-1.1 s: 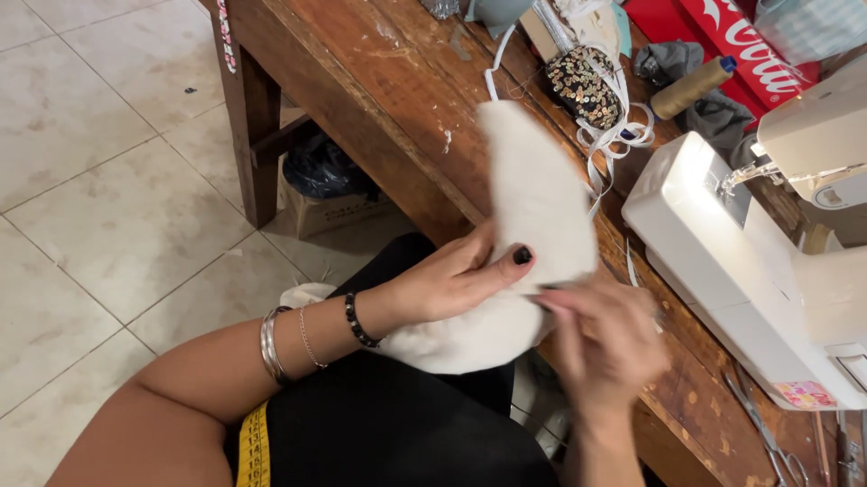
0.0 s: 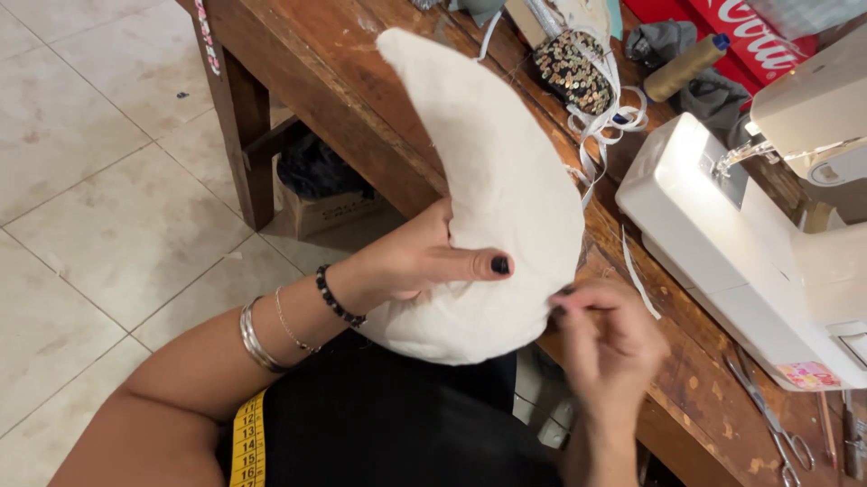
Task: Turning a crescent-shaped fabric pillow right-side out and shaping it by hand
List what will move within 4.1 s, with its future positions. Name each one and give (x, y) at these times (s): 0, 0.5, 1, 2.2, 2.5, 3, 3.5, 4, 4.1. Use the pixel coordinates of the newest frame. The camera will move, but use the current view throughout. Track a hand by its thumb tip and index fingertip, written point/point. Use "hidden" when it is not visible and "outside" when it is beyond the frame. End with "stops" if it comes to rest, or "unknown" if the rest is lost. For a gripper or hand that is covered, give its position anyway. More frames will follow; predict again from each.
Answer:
white crescent-shaped fabric pillow: (519, 219) (511, 210) (501, 186) (498, 81) (525, 103) (537, 168) (557, 203) (571, 222) (585, 212)
left hand: (501, 260)/(528, 223) (495, 224)/(521, 173) (495, 199)/(513, 160) (438, 27)/(498, 11) (521, 103)/(526, 80) (546, 212)/(541, 136) (542, 261)/(555, 181) (572, 265)/(585, 218) (535, 214)/(558, 150)
right hand: (578, 294)/(579, 301) (538, 312)/(553, 301) (622, 315)/(618, 307) (447, 336)/(462, 321) (493, 307)/(481, 270) (555, 335)/(554, 264) (544, 305)/(580, 234) (547, 290)/(581, 232) (547, 291)/(596, 244)

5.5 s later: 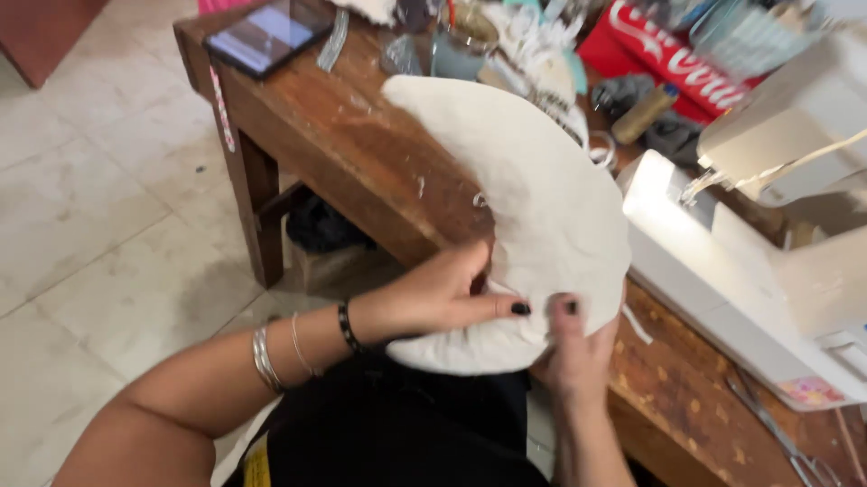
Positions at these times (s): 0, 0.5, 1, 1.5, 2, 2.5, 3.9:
white crescent-shaped fabric pillow: (555, 223) (526, 355) (561, 390) (553, 437) (493, 446) (516, 414) (516, 228)
left hand: (522, 308)/(505, 267) (472, 435)/(490, 353) (488, 473)/(521, 386) (411, 411)/(413, 375) (435, 376)/(426, 358) (409, 420)/(436, 373) (423, 366)/(431, 378)
right hand: (589, 289)/(603, 244) (521, 372)/(578, 297) (590, 366)/(643, 286) (575, 425)/(670, 373) (565, 436)/(573, 402) (587, 407)/(594, 358) (581, 109)/(563, 95)

